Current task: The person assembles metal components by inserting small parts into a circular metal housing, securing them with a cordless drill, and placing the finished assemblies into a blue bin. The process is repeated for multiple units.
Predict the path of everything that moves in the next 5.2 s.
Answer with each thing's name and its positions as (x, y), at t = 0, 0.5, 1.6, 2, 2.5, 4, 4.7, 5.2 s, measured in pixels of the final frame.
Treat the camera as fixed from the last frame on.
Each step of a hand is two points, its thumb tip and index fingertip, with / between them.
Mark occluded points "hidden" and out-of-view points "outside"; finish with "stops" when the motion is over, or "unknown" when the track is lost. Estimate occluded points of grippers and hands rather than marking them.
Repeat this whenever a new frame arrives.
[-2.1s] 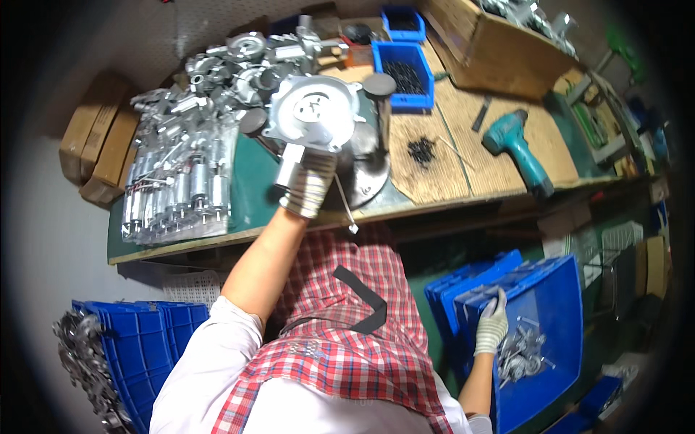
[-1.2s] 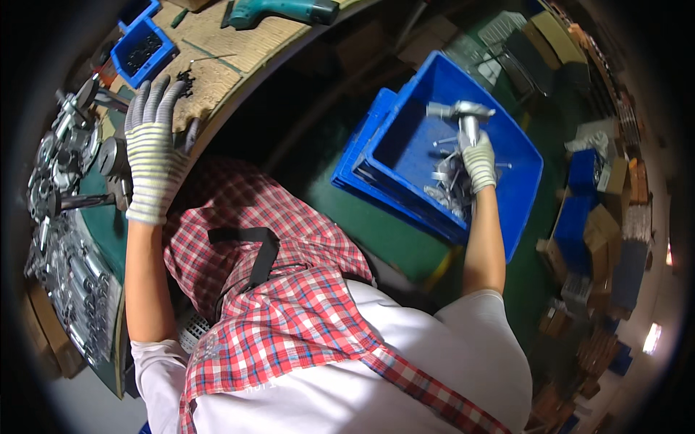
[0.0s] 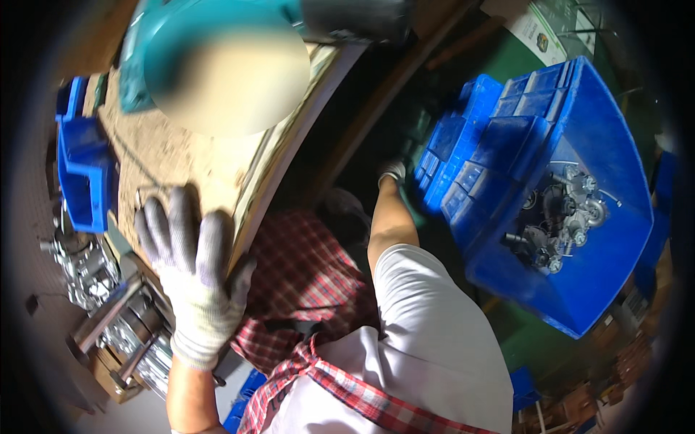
silver cylindrical motor: hidden hidden hidden hidden hidden (207, 431) (249, 401) (263, 407)
circular metal housing: hidden hidden hidden hidden hidden hidden (109, 351) (264, 366)
left hand: (239, 252)/(211, 198) (234, 289)/(185, 252) (270, 257)/(226, 238) (221, 393)/(200, 416) (159, 380)/(151, 379) outside/(195, 429) (107, 359)/(107, 361) (286, 388)/(283, 393)
right hand: (388, 160)/(393, 161) (377, 146)/(382, 147) (345, 171)/(351, 164) (182, 199)/(173, 181) (179, 189)/(160, 161) outside/(186, 402) (245, 426)/(235, 367) (270, 425)/(249, 383)

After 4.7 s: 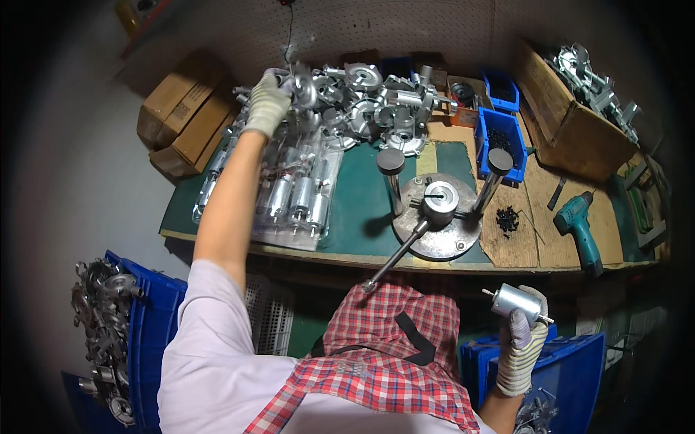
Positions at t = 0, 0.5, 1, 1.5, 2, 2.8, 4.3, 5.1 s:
silver cylindrical motor: (517, 304) (516, 314) (459, 309) (456, 300) (423, 305) (374, 304) hidden hidden
circular metal housing: (301, 88) (388, 307) (381, 313) (385, 303) (381, 300) (380, 324) (424, 303) (410, 314)
left hand: (293, 81)/(281, 77) (336, 335)/(336, 335) (364, 320)/(368, 293) (380, 316)/(388, 280) (389, 314)/(370, 285) (385, 334)/(378, 278) (405, 327)/(409, 292) (412, 322)/(413, 292)
right hand: (516, 307)/(523, 288) (510, 325)/(520, 299) (449, 319)/(463, 298) (448, 308)/(460, 289) (413, 316)/(428, 290) (393, 324)/(395, 301) (422, 317)/(417, 304) (400, 351)/(405, 325)

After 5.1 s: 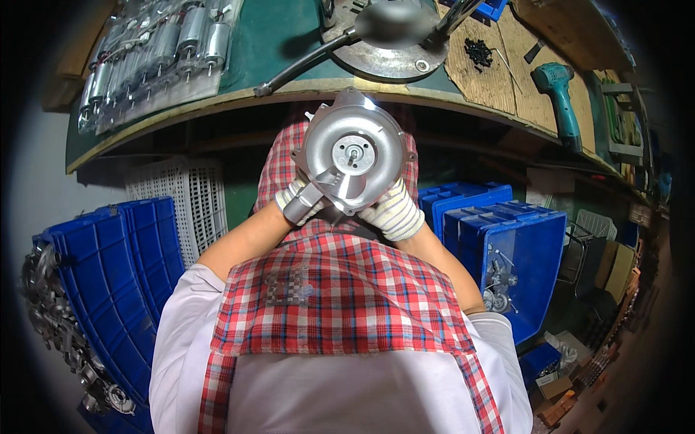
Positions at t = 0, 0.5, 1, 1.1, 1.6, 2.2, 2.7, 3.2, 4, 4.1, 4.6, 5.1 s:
circular metal housing: (352, 155) (295, 97) (264, 74) (276, 82) (352, 137) (357, 144) (344, 140) (327, 145) (347, 136) (347, 133) (345, 133) (328, 136)
left hand: (355, 164)/(353, 127) (324, 91)/(323, 61) (297, 92)/(290, 49) (303, 103)/(293, 57) (355, 149)/(353, 104) (366, 148)/(372, 115) (324, 147)/(324, 121) (313, 141)/(314, 117) (326, 131)/(328, 106) (335, 129)/(341, 104) (365, 157)/(355, 123) (338, 142)/(337, 112)
right hand: (346, 203)/(347, 169) (489, 101)/(489, 95) (480, 71)/(483, 67) (485, 69)/(487, 66) (381, 138)/(385, 120) (395, 123)/(413, 98) (469, 50)/(482, 29) (502, 87)/(516, 63) (486, 85)/(485, 80) (413, 112)/(414, 102) (351, 149)/(354, 131) (502, 86)/(506, 74)

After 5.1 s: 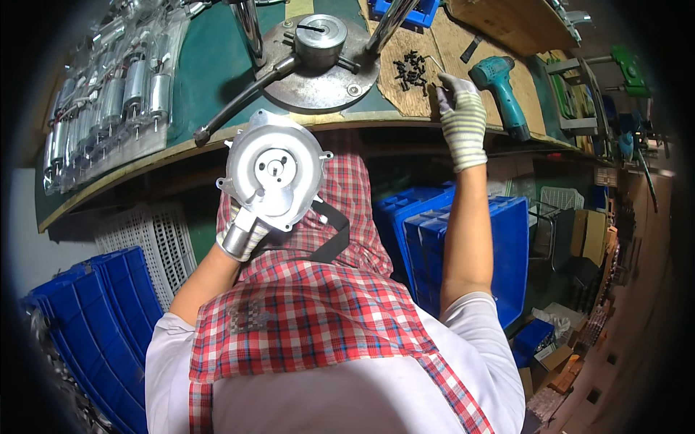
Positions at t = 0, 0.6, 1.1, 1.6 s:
circular metal housing: (275, 171) (278, 168) (284, 171) (237, 197)
left hand: (285, 176)/(280, 146) (274, 165)/(265, 138) (296, 184)/(276, 147) (213, 183)/(233, 173)
right hand: (438, 90)/(441, 77) (393, 97)/(390, 95) (297, 186)/(308, 173) (502, 101)/(524, 89)

